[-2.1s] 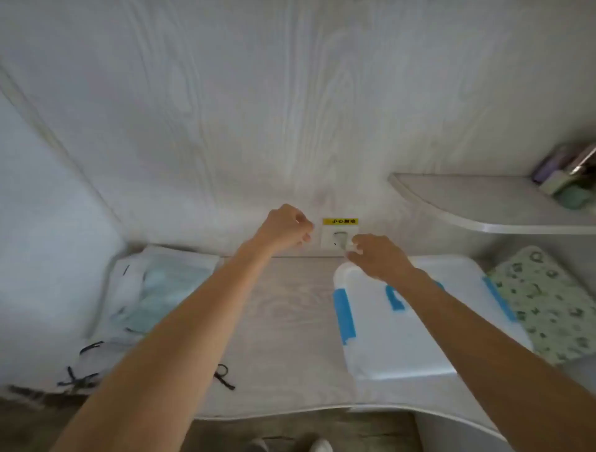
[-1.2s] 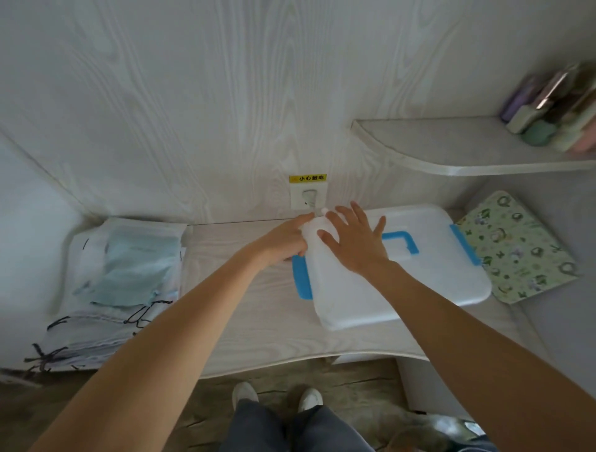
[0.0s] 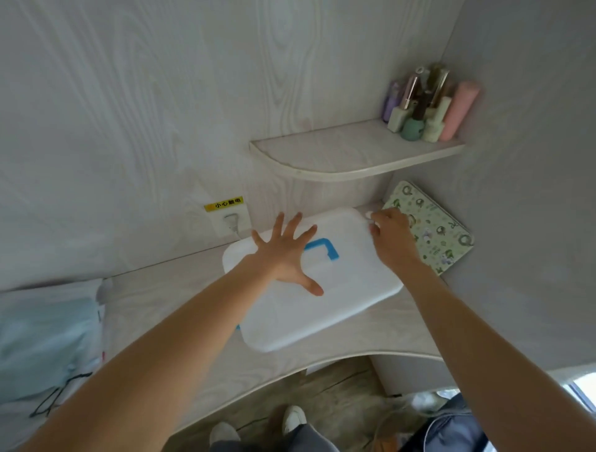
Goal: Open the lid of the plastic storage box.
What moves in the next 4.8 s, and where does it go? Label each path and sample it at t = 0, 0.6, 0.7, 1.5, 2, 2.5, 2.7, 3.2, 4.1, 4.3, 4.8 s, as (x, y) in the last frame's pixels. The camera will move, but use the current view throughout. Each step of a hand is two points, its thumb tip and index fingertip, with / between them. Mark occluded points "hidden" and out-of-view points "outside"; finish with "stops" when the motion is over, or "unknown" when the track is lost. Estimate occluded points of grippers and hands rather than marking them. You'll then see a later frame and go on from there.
white plastic lid with blue handle: (312, 272) (308, 269) (307, 268) (320, 232) (302, 241) (290, 221) (291, 213) (300, 215) (290, 225) (273, 217) (258, 222)
plastic storage box with blue latches: (315, 294) (315, 294) (315, 294) (312, 292) (309, 295) (312, 290) (311, 287) (314, 293) (299, 279) stops
left hand: (321, 294)/(316, 224) (362, 310)/(348, 239) (365, 307)/(347, 246) (360, 225)/(349, 224) (349, 199)/(343, 199) (310, 208)/(327, 191) (306, 195)/(323, 173) (302, 202)/(314, 185) (289, 211)/(301, 185) (248, 217)/(257, 191) (209, 233)/(224, 202)
right hand: (375, 225)/(372, 215) (379, 223)/(365, 240) (379, 227)/(369, 246) (364, 237)/(371, 223) (348, 232)/(353, 222) (369, 236)/(360, 214) (373, 236)/(362, 213) (370, 236)/(362, 217) (334, 223)/(333, 199) (309, 223)/(312, 202) (268, 231)/(260, 201)

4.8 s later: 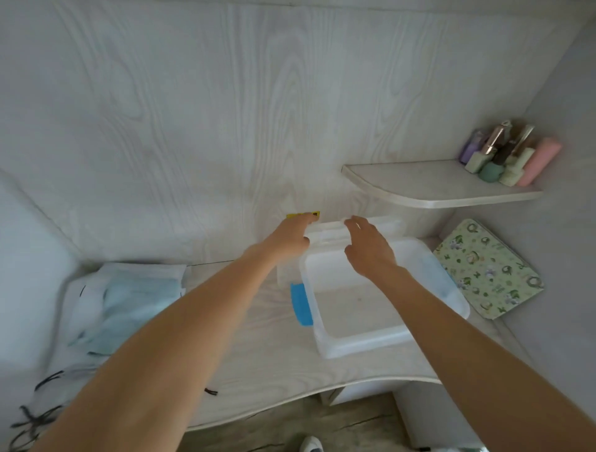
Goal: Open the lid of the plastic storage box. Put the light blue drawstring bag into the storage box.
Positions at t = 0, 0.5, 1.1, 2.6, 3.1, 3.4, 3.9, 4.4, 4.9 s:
white plastic lid with blue handle: (335, 235) (294, 289) stops
light blue drawstring bag: (135, 308) (135, 308) (135, 308) (165, 308) (171, 312) (185, 307) (172, 312) (180, 315) (177, 310)
left hand: (302, 236)/(315, 212) (191, 251)/(199, 232) (109, 348)/(127, 328) (150, 347)/(136, 339) (138, 350)/(139, 346) (136, 330)/(145, 332) (110, 346)/(125, 350) (150, 347)/(157, 344) (145, 342)/(144, 345)
right hand: (353, 242)/(346, 215) (232, 264)/(221, 238) (148, 355)/(148, 335) (200, 324)/(202, 322) (213, 320)/(211, 327) (212, 318)/(210, 322) (218, 312)/(216, 319) (209, 322)/(202, 323) (208, 327)/(215, 324)

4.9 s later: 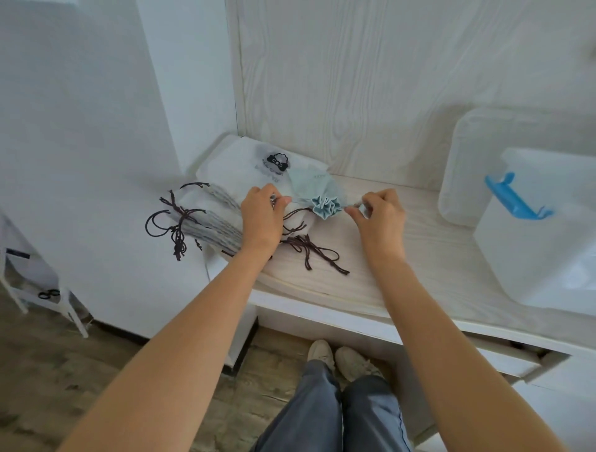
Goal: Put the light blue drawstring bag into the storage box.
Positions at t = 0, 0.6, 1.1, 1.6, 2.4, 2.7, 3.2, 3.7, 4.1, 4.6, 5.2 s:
light blue drawstring bag: (315, 191) (315, 188) (335, 198) (334, 183) (325, 186) (320, 188) (322, 188) (340, 200) (332, 206) (331, 227) (333, 229)
left hand: (285, 192)/(280, 199) (279, 190)/(277, 198) (329, 185)/(330, 208) (334, 193)/(341, 177) (343, 199)/(346, 176) (343, 191)/(351, 179) (346, 193)/(351, 205) (329, 187)/(338, 203) (331, 191)/(332, 189) (340, 218)/(334, 216) (343, 190)/(333, 195)
right hand: (350, 206)/(357, 209) (359, 204)/(365, 212) (360, 196)/(359, 206) (364, 195)/(357, 195) (343, 212)/(339, 211) (350, 214)/(352, 214) (342, 215)/(341, 213) (346, 215)/(346, 214) (350, 211)/(351, 210) (359, 209)/(360, 210) (338, 204)/(349, 214)

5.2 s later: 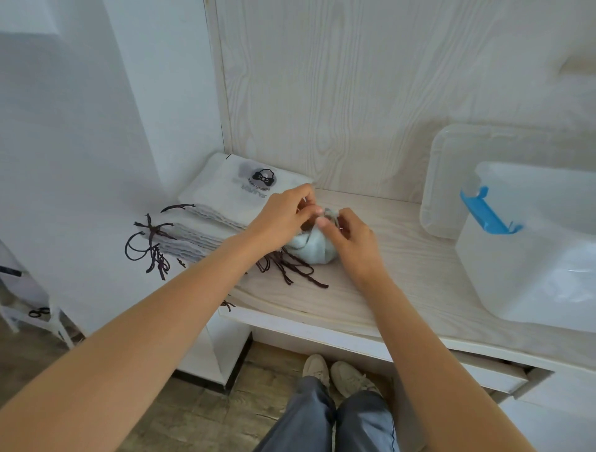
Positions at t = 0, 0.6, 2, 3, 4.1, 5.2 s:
light blue drawstring bag: (314, 244) (331, 250) (311, 247) (311, 251) (307, 245) (304, 243)
left hand: (322, 206)/(312, 211) (343, 208)/(338, 227) (288, 189)/(292, 196) (328, 197)/(331, 202) (336, 198)/(334, 190) (322, 194)/(323, 194)
right hand: (316, 220)/(328, 230) (335, 221)/(344, 224) (355, 211)/(345, 229) (338, 204)/(342, 201) (322, 198)/(323, 207) (326, 189)/(336, 187)

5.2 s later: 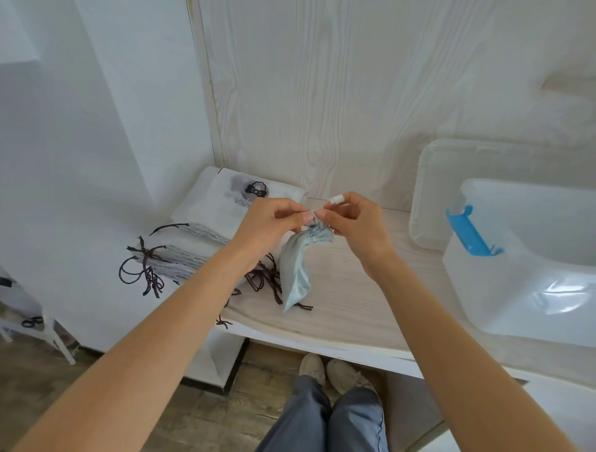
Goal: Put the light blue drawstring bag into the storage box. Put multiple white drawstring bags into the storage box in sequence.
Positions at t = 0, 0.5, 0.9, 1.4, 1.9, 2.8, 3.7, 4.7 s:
light blue drawstring bag: (296, 265) (294, 271) (305, 263) (316, 258) (326, 249) (561, 161) hidden hidden
left hand: (312, 216)/(313, 215) (314, 218)/(313, 217) (310, 213)/(315, 208) (290, 205)/(294, 206) (311, 209)/(315, 204) (561, 160)/(571, 166) (548, 210)/(538, 191) (243, 220)/(251, 208)
right hand: (316, 211)/(326, 209) (310, 229)/(317, 218) (326, 217)/(327, 224) (345, 212)/(349, 227) (350, 202)/(349, 209) outside (580, 224)/(573, 215) (240, 241)/(253, 218)

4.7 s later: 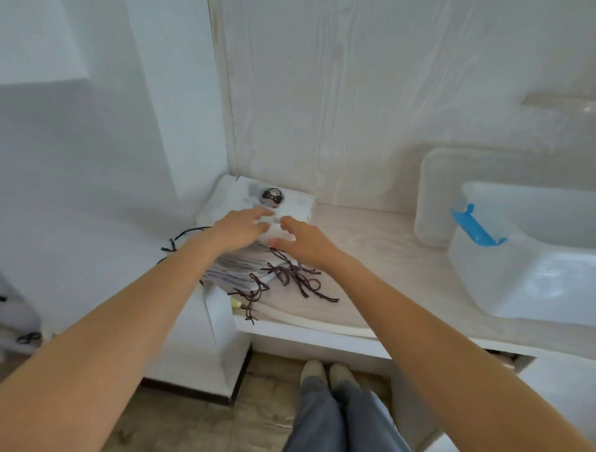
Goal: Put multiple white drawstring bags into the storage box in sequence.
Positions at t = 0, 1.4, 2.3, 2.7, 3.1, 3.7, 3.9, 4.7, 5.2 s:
white drawstring bag with dark cords: (256, 207) (283, 204) (281, 202) (282, 196) (276, 192) (281, 199) (282, 199) (280, 186) (282, 191)
left hand: (267, 221)/(273, 211) (256, 197)/(253, 199) (254, 191)/(251, 198) (267, 202)/(253, 210) (239, 193)/(232, 202) (265, 203)/(264, 217) (263, 195)/(261, 203) (279, 180)/(287, 177) (285, 183)/(290, 188)
right hand: (268, 240)/(276, 219) (318, 210)/(318, 212) (305, 198)/(307, 203) (313, 204)/(312, 203) (320, 200)/(315, 200) (302, 222)/(317, 221) (297, 216)/(299, 219) (289, 195)/(285, 195) (286, 217)/(291, 222)

